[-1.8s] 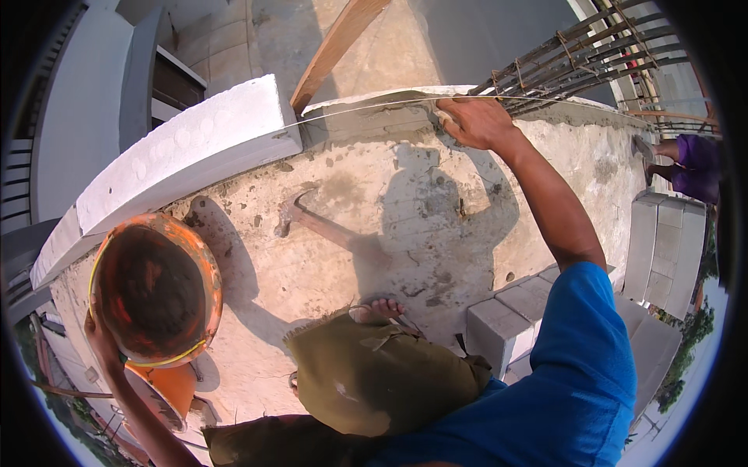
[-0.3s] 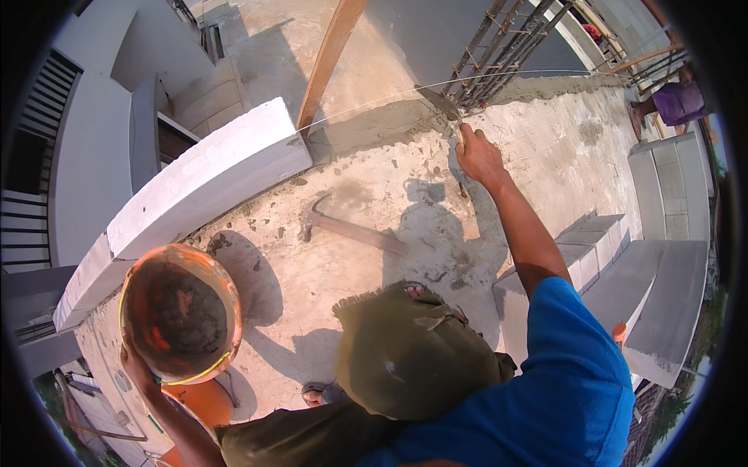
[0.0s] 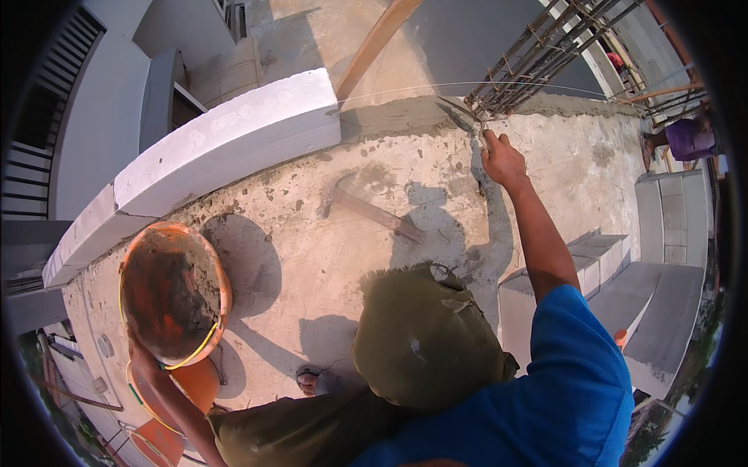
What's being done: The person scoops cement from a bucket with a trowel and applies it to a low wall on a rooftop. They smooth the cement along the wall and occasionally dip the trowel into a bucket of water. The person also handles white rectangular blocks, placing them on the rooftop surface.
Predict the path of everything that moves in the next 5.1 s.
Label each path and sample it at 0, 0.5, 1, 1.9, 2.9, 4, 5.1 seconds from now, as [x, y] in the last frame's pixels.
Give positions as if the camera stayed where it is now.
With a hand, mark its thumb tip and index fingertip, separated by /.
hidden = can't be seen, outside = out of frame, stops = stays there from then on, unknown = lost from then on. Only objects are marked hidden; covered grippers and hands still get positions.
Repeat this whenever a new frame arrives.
metal trowel with pale handle: [470, 118] [339, 150] [166, 272] [202, 392] [204, 415] [382, 109] [468, 110]
left hand: [127, 327]/[135, 318] [123, 299]/[129, 306] [110, 369]/[108, 371] [162, 432]/[171, 417] [165, 436]/[172, 423] [157, 439]/[147, 441] [142, 411]/[133, 414]
right hand: [486, 152]/[488, 135] [382, 196]/[368, 171] [205, 272]/[181, 258] [204, 381]/[196, 374] [206, 405]/[216, 403] [410, 113]/[406, 106] [493, 132]/[496, 117]

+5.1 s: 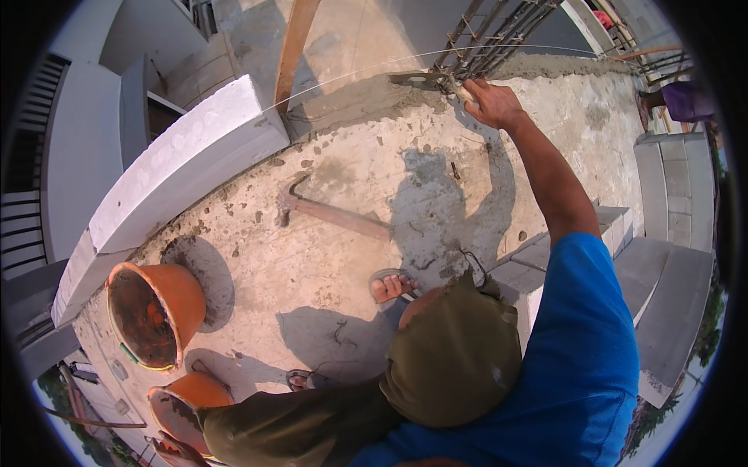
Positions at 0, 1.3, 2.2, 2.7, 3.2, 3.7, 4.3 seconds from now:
metal trowel with pale handle: [436, 82] [295, 200] [163, 406] [188, 446] [186, 460] [195, 456] [211, 416]
left hand: [155, 428]/[149, 432] [146, 412]/[109, 400] [331, 445]/[316, 431] [302, 454]/[288, 437] [309, 458]/[296, 440] [318, 460]/[303, 441] outside/[292, 463]
right hand: [468, 104]/[469, 87] [305, 238]/[307, 220] [196, 357]/[178, 352] [183, 410]/[182, 404] [163, 426]/[159, 415] [185, 418]/[187, 414] [216, 377]/[234, 377]

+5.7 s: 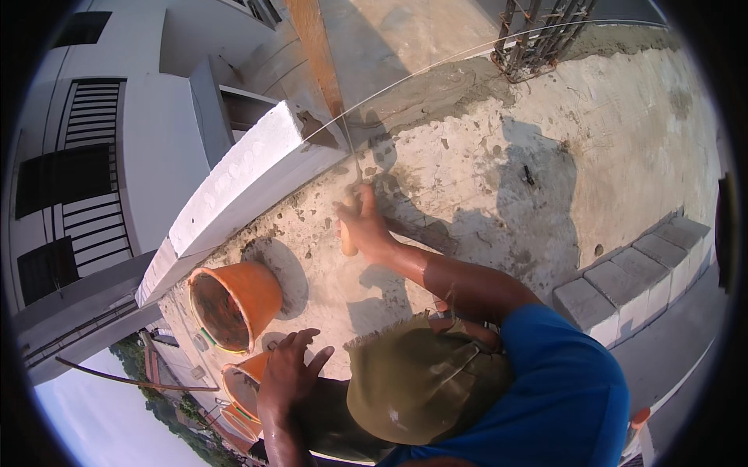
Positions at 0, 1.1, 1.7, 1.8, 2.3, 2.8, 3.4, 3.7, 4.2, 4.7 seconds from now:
metal trowel with pale handle: [355, 173] [229, 310] [235, 305] stops
white rectangular block: hidden hidden hidden hidden hidden hidden hidden hidden [332, 47] [324, 25]
left hand: [331, 353]/[314, 336] [309, 456]/[295, 439] [312, 432]/[306, 419] [315, 425]/[310, 410] [375, 388]/[373, 362] [376, 420]/[362, 407] outside [319, 463]/[316, 460] [307, 466]/[308, 459] outside
right hand: [332, 209]/[346, 193] [229, 309]/[228, 302] [405, 299]/[403, 229] [670, 283]/[695, 208] unknown

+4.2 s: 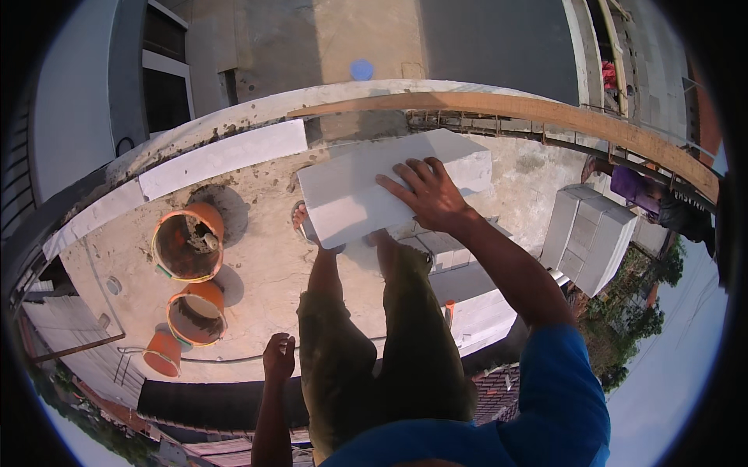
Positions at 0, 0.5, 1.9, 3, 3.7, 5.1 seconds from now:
white rectangular block: [392, 187] [378, 148] [358, 133] [381, 142] [368, 146] [375, 138]
left hand: [292, 339]/[287, 336] [338, 342]/[334, 341] [345, 342]/[343, 341] [303, 121]/[312, 135] [298, 126]/[309, 138] [305, 128]/[292, 149]
right hand: [411, 200]/[382, 176] [411, 166]/[380, 131] [402, 149]/[372, 110] [382, 148]/[364, 120] [410, 147]/[411, 112] [409, 141]/[413, 110]

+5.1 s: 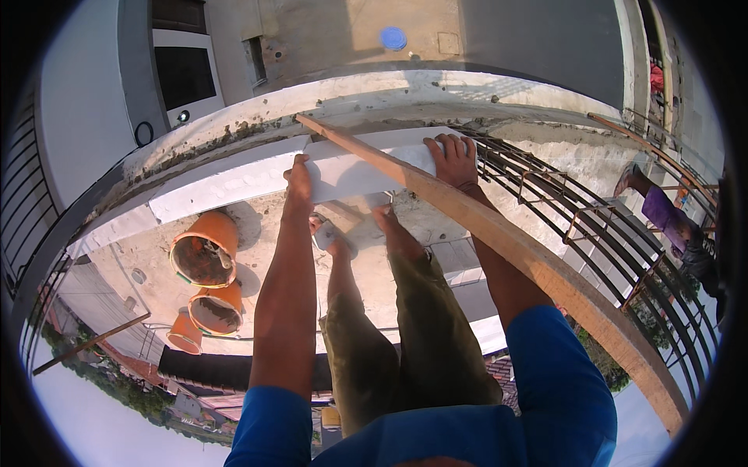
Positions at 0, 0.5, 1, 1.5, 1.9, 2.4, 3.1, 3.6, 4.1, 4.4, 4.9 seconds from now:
white rectangular block: [386, 163] [381, 163] [388, 163] [382, 191] [377, 272] [407, 325] [417, 332] [488, 347] [489, 349] [490, 357] [494, 365]
left hand: [308, 154]/[299, 169] [305, 151]/[292, 172] [310, 150]/[316, 156] [293, 181]/[306, 185] [281, 257]/[297, 253] [387, 340]/[407, 317] [389, 347]/[425, 328] [470, 354]/[506, 343] [477, 351]/[504, 347] [486, 357]/[502, 349] [489, 356]/[492, 349]
right hand: [422, 174]/[430, 138] [423, 168]/[428, 135] [429, 171]/[429, 136] [448, 220]/[439, 182] [423, 309]/[411, 284] [408, 348]/[419, 330] [409, 369]/[417, 365] [357, 363]/[360, 358] [380, 361]/[382, 355] [424, 371]/[426, 365] [490, 370]/[490, 368]

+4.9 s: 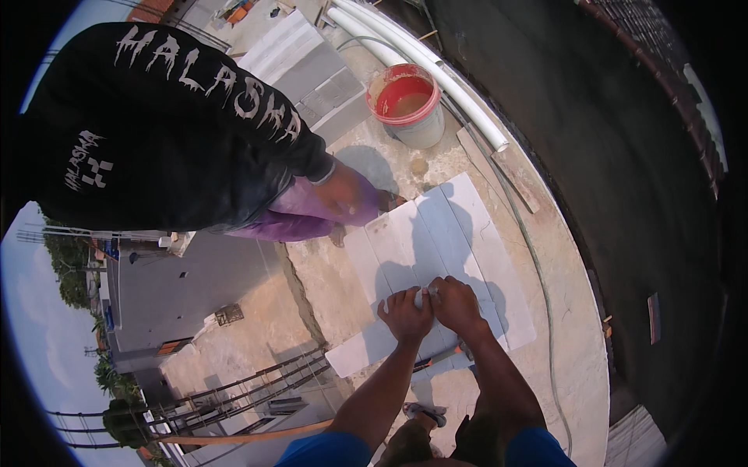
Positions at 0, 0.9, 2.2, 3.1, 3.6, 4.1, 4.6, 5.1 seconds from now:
left hand: [424, 294]/[417, 291] [429, 296]/[421, 294] [439, 290]/[428, 293] stops
right hand: [433, 295]/[436, 291] [441, 285]/[440, 282] [448, 280]/[448, 279] [452, 276]/[450, 277] [450, 281]/[454, 278] [444, 285]/[448, 285] [449, 277]/[452, 279] [449, 274]/[449, 277]

